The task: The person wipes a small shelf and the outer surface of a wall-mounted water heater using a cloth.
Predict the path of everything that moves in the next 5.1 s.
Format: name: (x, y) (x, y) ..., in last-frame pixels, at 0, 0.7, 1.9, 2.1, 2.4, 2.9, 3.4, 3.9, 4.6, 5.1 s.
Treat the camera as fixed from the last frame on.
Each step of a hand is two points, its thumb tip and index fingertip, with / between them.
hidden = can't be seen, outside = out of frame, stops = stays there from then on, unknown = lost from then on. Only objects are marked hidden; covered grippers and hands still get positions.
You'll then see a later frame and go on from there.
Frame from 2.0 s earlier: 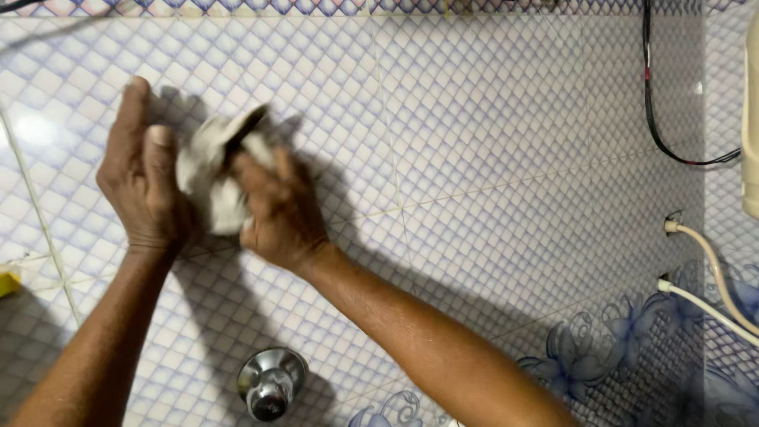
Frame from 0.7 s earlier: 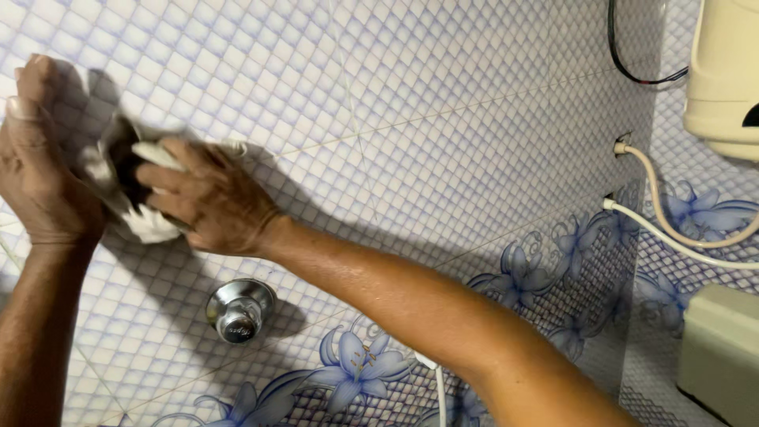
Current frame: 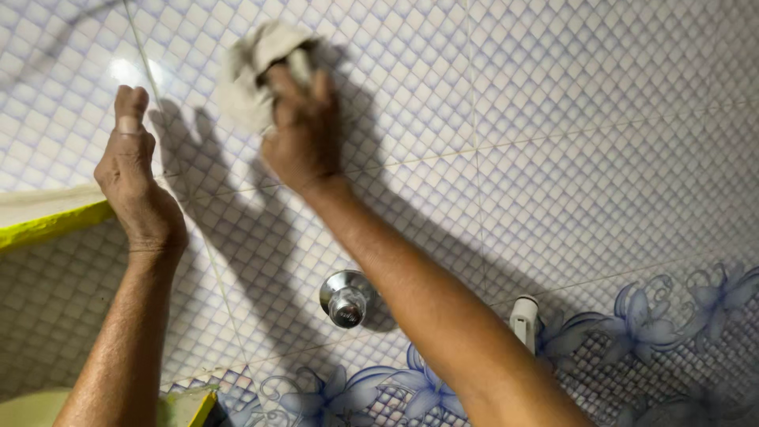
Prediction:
crumpled off-white cloth: (263, 74) (304, 206) (419, 149) (574, 63) (506, 133) (591, 50) (712, 9) (719, 5) (650, 23) outside
left hand: (119, 124)/(121, 88) (334, 109)/(331, 75) (415, 97)/(409, 60) (416, 74)/(410, 60) (506, 83)/(506, 53) (563, 73)/(551, 16) (565, 69)/(553, 15) (580, 48)/(564, 15) (607, 41)/outside (612, 54)/(589, 1)
right hand: (261, 133)/(256, 120) (319, 182)/(324, 157) (445, 153)/(457, 117) (519, 111)/(542, 75) (514, 151)/(521, 125) (591, 85)/(615, 44) (661, 50)/(678, 26) (677, 50)/(706, 20) (630, 68)/(659, 37) (629, 31)/(654, 5)

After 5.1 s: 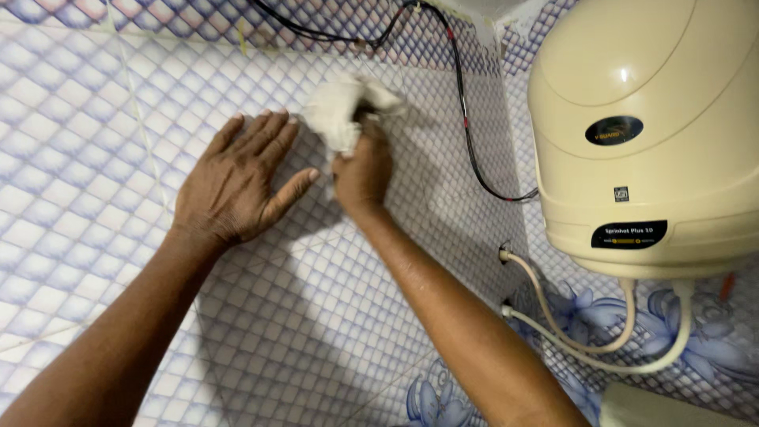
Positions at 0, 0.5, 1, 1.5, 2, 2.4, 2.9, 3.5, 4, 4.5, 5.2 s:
crumpled off-white cloth: (346, 113) (312, 144) (362, 102) (424, 79) (431, 99) (457, 113) (426, 147) (461, 184) (459, 211) (420, 257) (476, 248)
left hand: (313, 175)/(288, 121) (303, 160)/(279, 107) (326, 123)/(312, 115) (353, 119)/(332, 81) (360, 133)/(339, 92) (364, 137)/(350, 93) (382, 156)/(359, 108) (394, 180)/(377, 149) (391, 175)/(374, 144) (392, 179)/(375, 152) (438, 267)/(418, 221)
right hand: (349, 146)/(361, 127) (325, 189)/(318, 157) (363, 143)/(374, 115) (406, 108)/(406, 95) (422, 131)/(421, 117) (443, 139)/(446, 122) (423, 178)/(424, 160) (447, 210)/(459, 188) (446, 235)/(459, 213) (422, 278)/(428, 255) (453, 277)/(459, 258)

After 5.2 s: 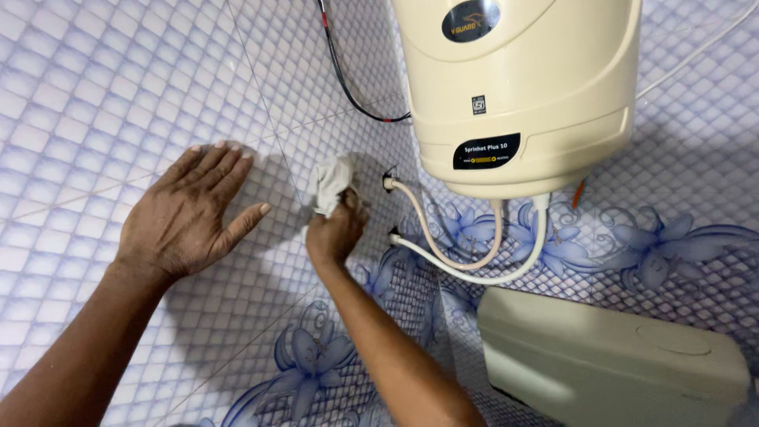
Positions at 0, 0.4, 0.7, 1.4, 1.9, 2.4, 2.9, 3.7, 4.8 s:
crumpled off-white cloth: (333, 184) (347, 179) (245, 295) (301, 114) (294, 80) (254, 53) (239, 28) (171, 269) (353, 190)
left hand: (262, 215)/(239, 157) (261, 221)/(245, 161) (253, 226)/(245, 164) (256, 145)/(244, 99) (251, 82)/(225, 23) (233, 28)/outside (133, 69)/(120, 21) (110, 219)/(89, 147) (288, 192)/(263, 153)
right hand: (310, 220)/(315, 197) (316, 216)/(326, 195) (267, 305)/(262, 287) (288, 148)/(300, 120) (300, 115)/(304, 86) (237, 94)/(238, 65) (234, 72)/(245, 26) (184, 286)/(174, 271) (358, 188)/(359, 158)

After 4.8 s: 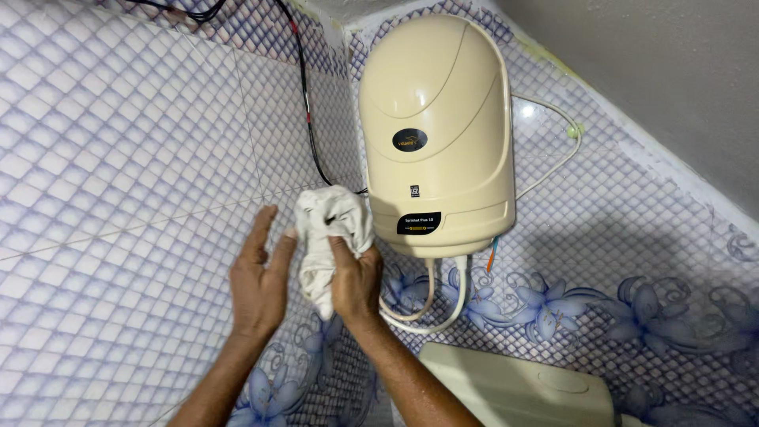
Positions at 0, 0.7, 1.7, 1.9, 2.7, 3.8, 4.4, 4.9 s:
crumpled off-white cloth: (328, 237) (430, 145) (425, 138) (436, 111) (404, 170) (480, 96) (507, 59) (510, 63)
left hand: (288, 234)/(269, 208) (422, 157)/(410, 127) (399, 106)/(395, 90) (403, 109)/(392, 86) (375, 124)/(393, 83) (428, 115)/(410, 78) (458, 102)/(457, 70) (462, 99)/(461, 69)
right hand: (333, 236)/(334, 217) (397, 193)/(402, 161) (428, 171)/(415, 142) (440, 136)/(440, 106) (419, 176)/(399, 163) (461, 131)/(470, 109) (501, 83)/(508, 75) (501, 83)/(508, 75)

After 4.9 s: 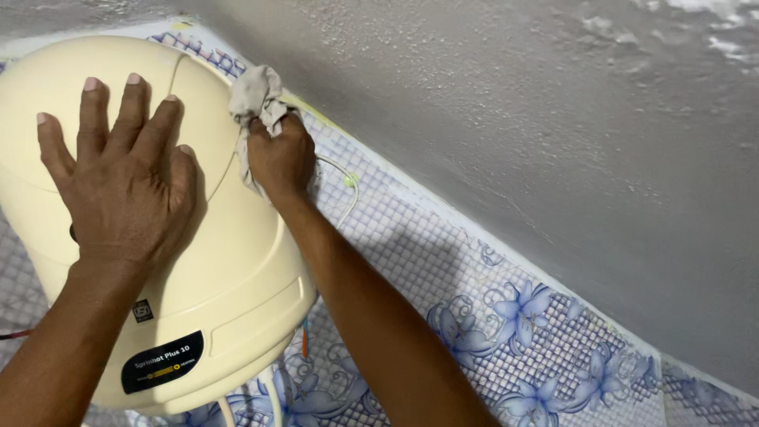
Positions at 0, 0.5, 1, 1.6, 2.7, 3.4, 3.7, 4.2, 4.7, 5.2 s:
crumpled off-white cloth: (256, 104) (267, 193) (258, 238) (250, 243) (209, 294) (290, 189) (259, 301) (273, 288) (298, 288) (323, 263)
left hand: (180, 149)/(168, 103) (196, 149)/(170, 105) (178, 165)/(161, 123) (168, 175)/(154, 132) (222, 190)/(227, 142) (251, 205)/(235, 155) (259, 202)/(233, 151) (265, 203)/(235, 144) (269, 230)/(264, 184) (297, 274)/(280, 246)
right hand: (250, 129)/(259, 119) (277, 218)/(280, 195) (274, 256)/(277, 225) (270, 260)/(272, 226) (245, 300)/(243, 264) (283, 223)/(293, 201) (287, 313)/(284, 274) (291, 305)/(294, 272) (301, 312)/(309, 278) (310, 285)/(320, 268)

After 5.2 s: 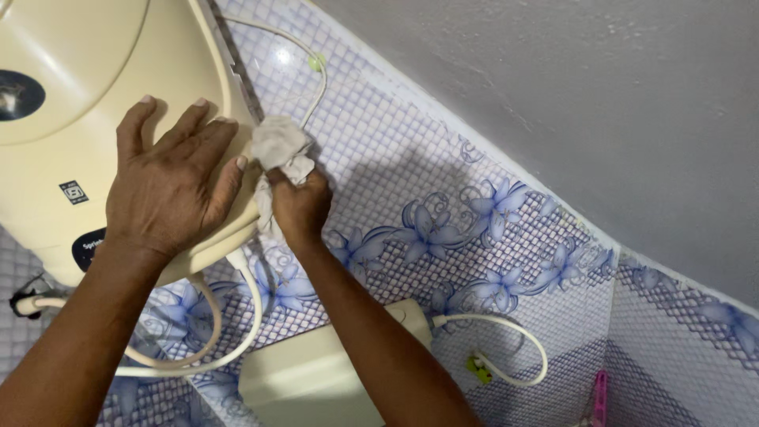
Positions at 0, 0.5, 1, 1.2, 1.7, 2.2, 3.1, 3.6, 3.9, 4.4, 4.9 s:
crumpled off-white cloth: (279, 154) (263, 175) (241, 202) (252, 180) (284, 166) (282, 174) (226, 251) (255, 192) (232, 218) (246, 218) (252, 187)
left hand: (240, 160)/(221, 130) (240, 161)/(222, 120) (251, 179)/(218, 111) (255, 178)/(221, 111) (254, 176)/(220, 103) (254, 171)/(218, 99) (252, 176)/(215, 102) (254, 177)/(217, 103) (253, 181)/(214, 97) (247, 187)/(216, 102) (146, 188)/(137, 133)
right hand: (265, 177)/(276, 160) (264, 205)/(267, 174) (253, 217)/(252, 183) (269, 198)/(271, 166) (284, 186)/(287, 162) (284, 190)/(286, 167) (264, 223)/(260, 198) (262, 213)/(258, 180) (238, 226)/(236, 197) (246, 229)/(256, 195) (256, 206)/(254, 173)

